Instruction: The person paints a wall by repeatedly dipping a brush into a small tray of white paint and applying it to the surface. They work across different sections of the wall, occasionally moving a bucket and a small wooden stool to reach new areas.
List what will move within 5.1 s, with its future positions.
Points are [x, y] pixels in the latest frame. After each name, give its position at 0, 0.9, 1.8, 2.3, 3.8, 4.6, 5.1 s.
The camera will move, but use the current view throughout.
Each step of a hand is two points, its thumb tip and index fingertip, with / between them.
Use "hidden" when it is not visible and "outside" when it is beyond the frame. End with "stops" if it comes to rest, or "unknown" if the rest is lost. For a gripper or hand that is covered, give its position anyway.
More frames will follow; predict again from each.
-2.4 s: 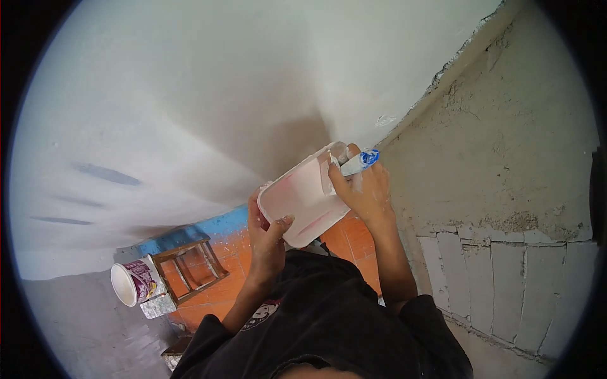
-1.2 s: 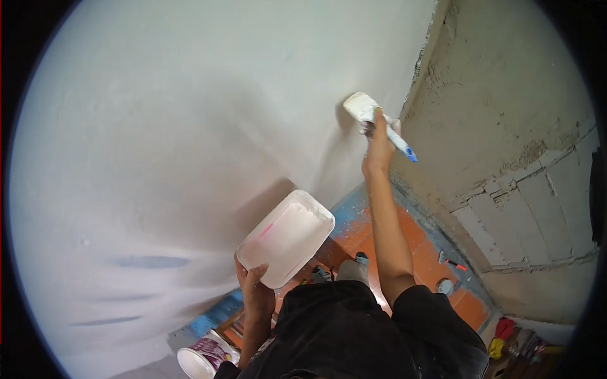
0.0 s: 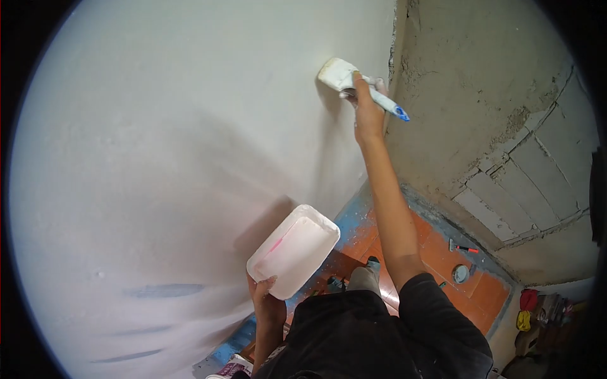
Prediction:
white rectangular paint tray: hidden [293, 253] [289, 256] [287, 257] [310, 272] [331, 303] [275, 313]
paintbrush with blue-tipped handle: [360, 88] [346, 159] [341, 132] [336, 170] [364, 194] [385, 247] [346, 231]
right hand: [357, 75]/[359, 75] [346, 149]/[349, 148] [334, 120]/[341, 122] [330, 158]/[334, 163] [339, 186]/[354, 188] [364, 243]/[372, 245] [336, 218]/[339, 224]

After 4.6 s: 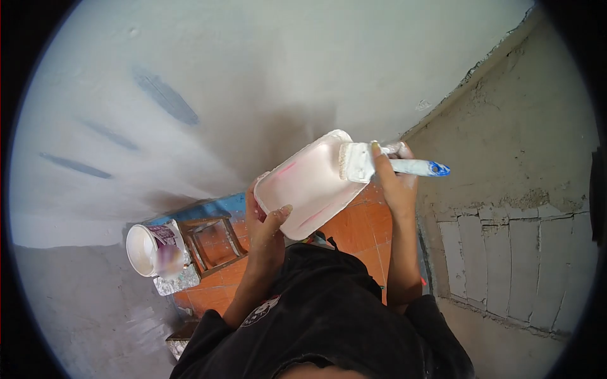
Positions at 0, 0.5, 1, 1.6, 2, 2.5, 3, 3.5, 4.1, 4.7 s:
white rectangular paint tray: [309, 185] [251, 162] [212, 148] [211, 145] [212, 144] [210, 146] [206, 145] [205, 151] [204, 161] [210, 164]
paintbrush with blue-tipped handle: [389, 165] [360, 137] [336, 101] [351, 76] [347, 32] [323, 87] [312, 123] [313, 76] outside [273, 50]
left hand: [288, 211]/[270, 176] [217, 188]/[216, 158] [179, 168]/[185, 145] [178, 161]/[187, 139] [179, 160]/[188, 139] [178, 162]/[187, 139] [173, 165]/[182, 142] [174, 173]/[182, 152] [178, 188]/[180, 167] [186, 194]/[186, 175]
right hand: [374, 147]/[378, 156] [359, 121]/[357, 128] [339, 92]/[339, 97] [355, 63]/[366, 66] [343, 16]/[352, 25] [323, 74]/[331, 80] [314, 109]/[333, 118] [311, 60]/[335, 66] outside [280, 50]/[268, 39]

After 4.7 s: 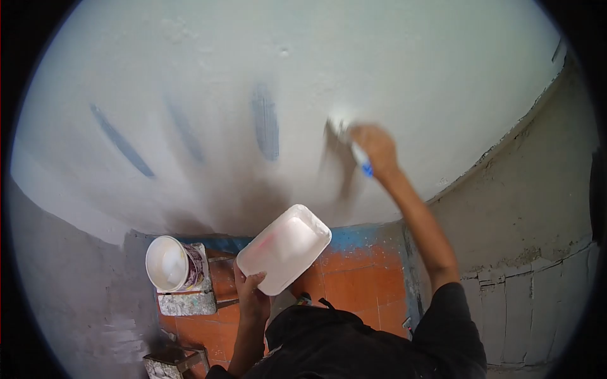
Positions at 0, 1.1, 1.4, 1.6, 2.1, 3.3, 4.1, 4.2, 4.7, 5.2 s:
white rectangular paint tray: [284, 249] [275, 248] [272, 237] [272, 236] [278, 238] [274, 245] [266, 246] [266, 246] [281, 266] [287, 289]
paintbrush with blue-tipped handle: [352, 144] [330, 159] [373, 79] [384, 67] [407, 35] [346, 130] [338, 185] [345, 195] [309, 243] [354, 255]
left hand: [261, 276]/[252, 253] [256, 279]/[243, 256] [249, 269]/[237, 243] [246, 266]/[238, 238] [252, 266]/[240, 237] [249, 274]/[236, 245] [244, 273]/[228, 246] [245, 274]/[229, 247] [270, 291]/[245, 261] [275, 319]/[248, 287]
right hand: [357, 145]/[349, 132] [334, 157]/[328, 146] [376, 81]/[372, 65] [388, 67]/[385, 50] [402, 33]/[405, 16] [348, 134]/[345, 120] [322, 182]/[329, 171] [326, 192]/[328, 184] [298, 253]/[303, 244] [339, 251]/[341, 247]

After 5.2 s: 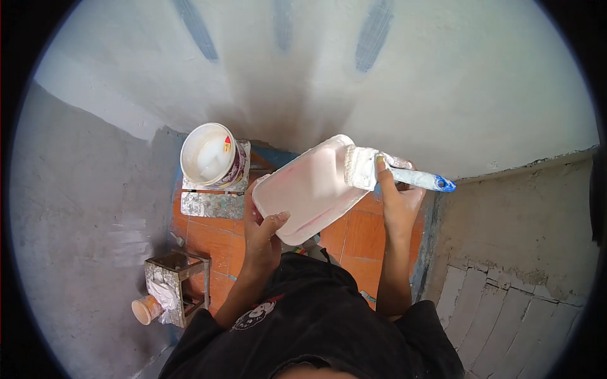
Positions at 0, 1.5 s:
white rectangular paint tray: [309, 189] [179, 139]
paintbrush with blue-tipped handle: [395, 174] [250, 28]
left hand: [285, 218]/[269, 178] [156, 164]/[160, 137]
right hand: [380, 164]/[383, 161] [256, 28]/[245, 18]

